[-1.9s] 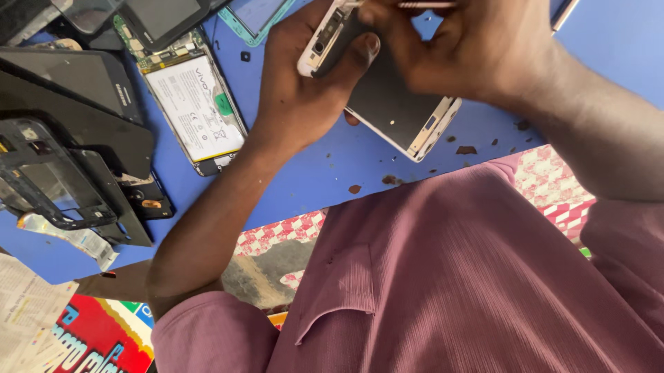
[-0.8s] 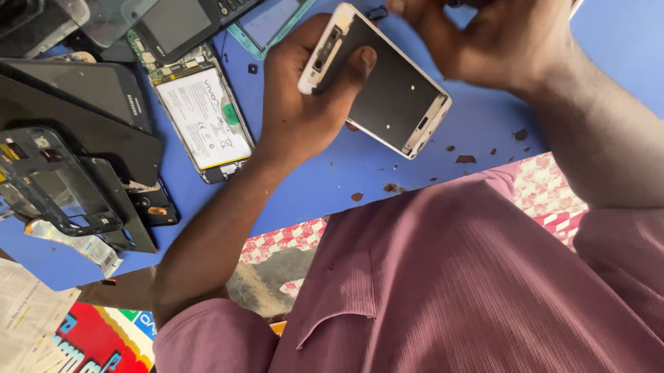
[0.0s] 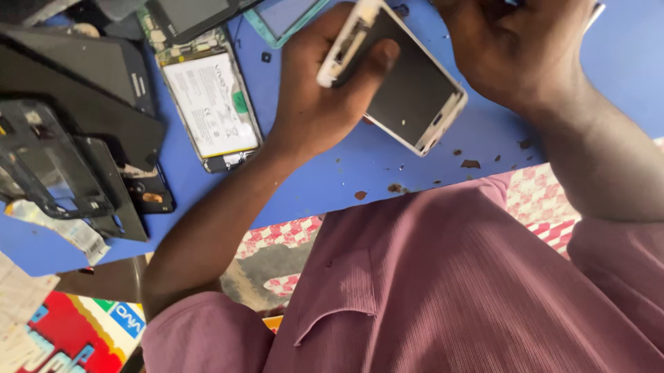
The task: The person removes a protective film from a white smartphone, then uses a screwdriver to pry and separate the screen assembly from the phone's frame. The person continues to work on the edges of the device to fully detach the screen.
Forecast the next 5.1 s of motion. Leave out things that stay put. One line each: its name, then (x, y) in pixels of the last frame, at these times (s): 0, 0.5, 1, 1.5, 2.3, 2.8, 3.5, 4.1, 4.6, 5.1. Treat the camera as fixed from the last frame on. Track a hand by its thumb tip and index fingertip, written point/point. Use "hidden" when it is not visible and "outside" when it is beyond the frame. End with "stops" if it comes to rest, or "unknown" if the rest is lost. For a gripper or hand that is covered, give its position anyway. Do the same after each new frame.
white smartphone frame: (394, 78) (389, 115) (347, 77) (346, 77) (359, 80) (370, 92) (377, 91) (371, 91) (376, 87) (378, 91)
thin metal pry tool: (416, 11) outside outside (421, 11) (419, 16) (419, 33) (416, 24) (412, 27) (384, 84) (388, 71)
left hand: (392, 50)/(383, 49) (386, 115)/(391, 75) (331, 37)/(398, 30) (282, 17)/(385, 21) (304, 15)/(402, 35) (334, 28)/(416, 80) (337, 31)/(415, 92) (329, 32)/(405, 105) (322, 25)/(410, 71) (329, 25)/(412, 78)
right hand: outside/(455, 13) (404, 34)/(420, 40) (420, 2)/(447, 9) (407, 4)/outside (411, 8)/outside (413, 23)/(391, 8) (421, 32)/(399, 21) (416, 38)/(392, 31) (413, 75)/(378, 72) (423, 73)/(381, 55)

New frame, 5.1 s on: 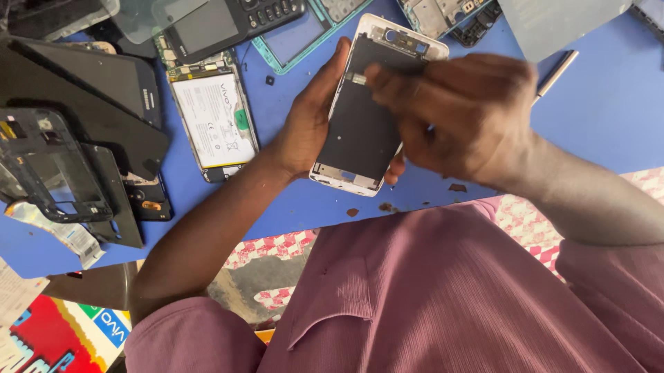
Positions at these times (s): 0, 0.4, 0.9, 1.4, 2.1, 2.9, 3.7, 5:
white smartphone frame: (376, 106) (376, 106) (373, 100) (377, 98) (373, 95) (376, 95) (375, 95) (373, 89)
thin metal pry tool: (386, 87) (400, 63) (384, 74) (400, 52) (387, 65) (388, 71) (377, 104) (404, 41)
left hand: (331, 44)/(407, 95) (335, 44)/(405, 102) (328, 42)/(400, 99) (332, 40)/(400, 108) (325, 41)/(399, 94) (327, 45)/(402, 93) (327, 41)/(397, 86) (323, 55)/(375, 46)
right hand: (418, 91)/(380, 73) (410, 77)/(377, 57) (411, 78)/(382, 64) (419, 65)/(387, 53) (414, 75)/(384, 64) (409, 81)/(388, 82) (403, 91)/(381, 85) (404, 44)/(402, 33)

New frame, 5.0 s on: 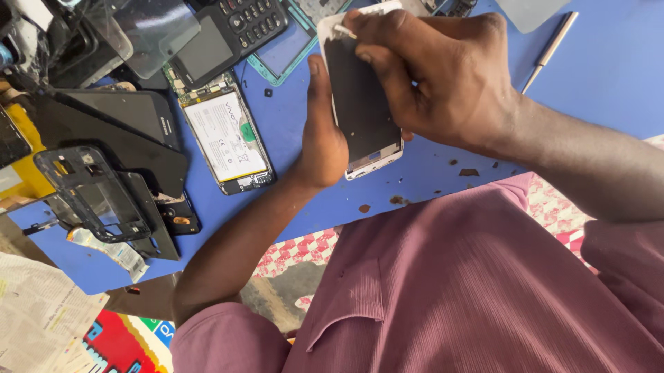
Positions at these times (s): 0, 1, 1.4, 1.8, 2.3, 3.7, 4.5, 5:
white smartphone frame: (366, 91) (369, 92) (362, 91) (365, 90) (362, 91) (348, 99) (338, 101) (337, 98)
thin metal pry tool: (373, 47) (370, 65) (357, 98) (365, 149) (354, 151) (350, 155) (360, 153) (364, 148)
left hand: (310, 66)/(365, 47) (317, 67)/(371, 71) (305, 50)/(359, 65) (311, 52)/(370, 70) (320, 53)/(387, 74) (324, 48)/(382, 82) (312, 51)/(375, 87) (304, 46)/(370, 81)
right hand: (375, 49)/(370, 39) (391, 99)/(348, 84) (387, 115)/(344, 95) (365, 147)/(329, 138) (359, 148)/(327, 145) (355, 154)/(322, 167) (356, 159)/(335, 164) (371, 159)/(337, 159)

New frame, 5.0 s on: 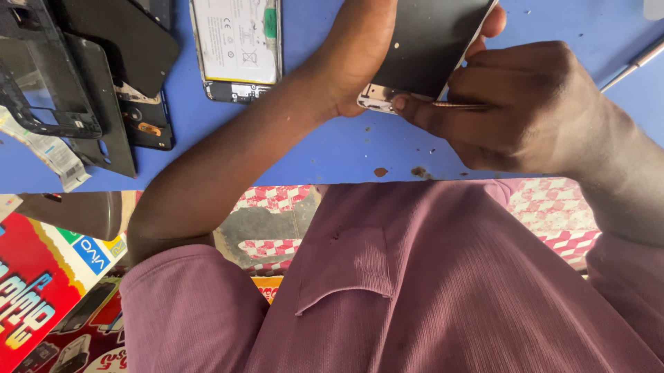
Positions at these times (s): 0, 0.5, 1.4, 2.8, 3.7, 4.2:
white smartphone frame: (430, 29) (426, 28) (419, 24) (418, 25) (417, 17) (436, 31)
thin metal pry tool: (438, 104) (428, 102) (428, 95) (434, 91) (437, 80) (498, 1)
left hand: outside/(474, 21) outside/(475, 12) outside/(466, 5) outside outside/(467, 10) outside/(474, 9)
right hand: (435, 121)/(403, 108) (424, 109)/(392, 105) (440, 109)/(390, 99) (429, 103)/(396, 101) (426, 89)/(403, 86) (545, 15)/outside

